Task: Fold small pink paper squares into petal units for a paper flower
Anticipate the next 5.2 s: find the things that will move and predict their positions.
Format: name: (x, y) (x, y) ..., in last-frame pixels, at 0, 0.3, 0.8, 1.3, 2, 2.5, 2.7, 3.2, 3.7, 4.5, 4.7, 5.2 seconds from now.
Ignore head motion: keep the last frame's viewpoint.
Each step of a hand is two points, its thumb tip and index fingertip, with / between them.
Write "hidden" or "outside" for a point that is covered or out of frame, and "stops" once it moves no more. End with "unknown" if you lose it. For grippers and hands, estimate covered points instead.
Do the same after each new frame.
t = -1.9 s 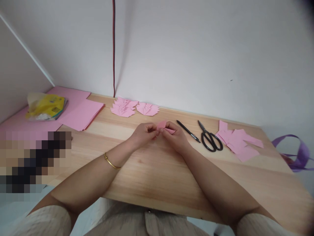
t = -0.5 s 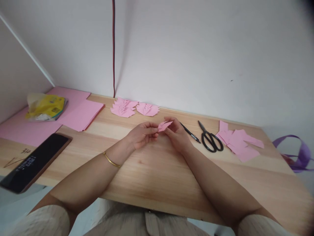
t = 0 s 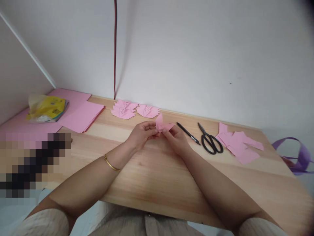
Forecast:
folded pink paper petal: (162, 125) (162, 127) (161, 128) (161, 129) (161, 129) (159, 131) (158, 134) (156, 135) stops
left hand: (160, 131)/(159, 126) (162, 134)/(161, 133) (163, 134)/(161, 134) (163, 134)/(159, 137) (161, 135)/(158, 138) (162, 146)/(155, 151) (168, 158)/(163, 161) (169, 167)/(163, 162) stops
right hand: (164, 130)/(161, 129) (163, 130)/(161, 131) (162, 133)/(162, 134) (162, 132)/(161, 133) (162, 131)/(162, 133) (160, 134)/(162, 138) (160, 136)/(160, 133) (161, 136)/(159, 137) (160, 137)/(160, 137) (160, 138)/(156, 137) stops

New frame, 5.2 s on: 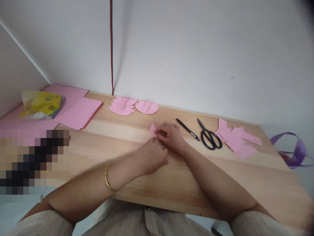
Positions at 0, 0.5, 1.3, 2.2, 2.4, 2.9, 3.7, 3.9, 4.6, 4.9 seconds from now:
left hand: (168, 162)/(161, 156) (167, 162)/(162, 155) (168, 162)/(162, 156) (167, 162)/(161, 156) (167, 162)/(162, 156) (167, 162)/(161, 156) (166, 160)/(161, 154) (167, 160)/(161, 155) (149, 125)/(149, 124) (158, 123)/(154, 128)
right hand: (159, 135)/(156, 134) (159, 136)/(156, 134) (161, 134)/(157, 134) (161, 134)/(158, 131) (161, 134)/(158, 131) (162, 134)/(158, 131) (158, 134)/(160, 127) (158, 134)/(161, 127) (160, 133)/(162, 130) (161, 128)/(164, 125)

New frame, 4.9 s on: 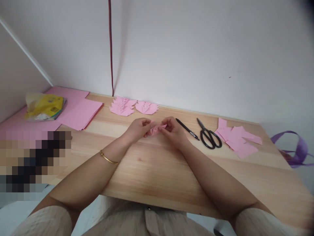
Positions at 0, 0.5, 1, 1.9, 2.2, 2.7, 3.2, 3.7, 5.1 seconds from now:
left hand: (157, 123)/(154, 128) (160, 129)/(157, 131) (158, 131)/(154, 134) (157, 132)/(151, 135) (157, 133)/(151, 135) (159, 132)/(151, 135) (157, 132)/(150, 134) (157, 132)/(152, 135) (159, 131)/(153, 135)
right hand: (160, 128)/(163, 124) (160, 129)/(160, 126) (161, 129)/(160, 131) (162, 134)/(158, 134) (162, 134)/(157, 133) (162, 133)/(160, 133) (162, 134)/(160, 134) (162, 134)/(159, 133) (161, 131)/(160, 131)

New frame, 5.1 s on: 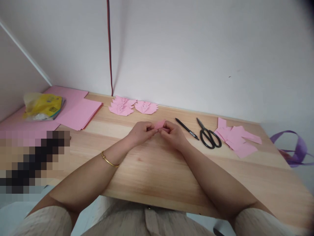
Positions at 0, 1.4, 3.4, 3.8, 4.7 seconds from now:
left hand: (159, 130)/(153, 135) (161, 131)/(157, 134) (158, 129)/(157, 130) stops

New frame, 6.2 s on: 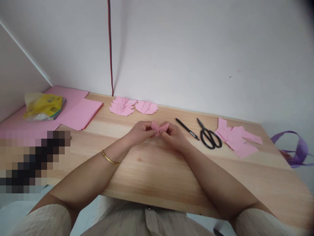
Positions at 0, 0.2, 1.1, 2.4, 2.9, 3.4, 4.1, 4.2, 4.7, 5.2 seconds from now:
folded pink paper petal: (159, 128) (160, 128) (161, 126) (162, 123) (159, 122) (162, 126) (160, 125) stops
left hand: (158, 133)/(158, 134) (159, 132)/(159, 135) (161, 131)/(160, 131) (156, 126)/(158, 120) (157, 127)/(155, 125) (157, 127)/(157, 127) (158, 129)/(159, 129) (158, 129)/(158, 129) (161, 129)/(157, 133) (159, 128)/(157, 132)
right hand: (160, 132)/(158, 133) (160, 131)/(160, 132) (161, 127)/(161, 128) (163, 126)/(162, 118) (160, 130)/(157, 126) (161, 128)/(163, 122) (161, 129)/(160, 128) (161, 129)/(160, 128) (161, 128)/(161, 129) (163, 125)/(164, 130)

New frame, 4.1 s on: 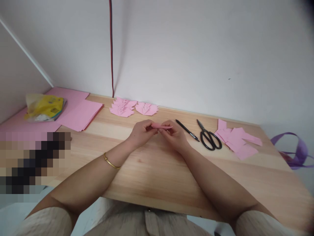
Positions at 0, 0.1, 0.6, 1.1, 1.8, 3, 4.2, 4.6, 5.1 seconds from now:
folded pink paper petal: (160, 127) (160, 126) (161, 126) (160, 126) (163, 133) (163, 130) (158, 124) stops
left hand: (158, 130)/(159, 130) (158, 130)/(158, 131) (161, 131)/(157, 134) (159, 129)/(157, 133) (159, 134)/(159, 138) (158, 133)/(154, 137) (159, 129)/(153, 132) (155, 125)/(150, 128) (158, 129)/(155, 129)
right hand: (161, 130)/(160, 130) (161, 130)/(160, 129) (161, 129)/(161, 130) (163, 127)/(164, 132) (160, 131)/(160, 133) (175, 118)/(165, 121) (162, 126)/(162, 125) (175, 116)/(168, 118) (159, 126)/(157, 124)

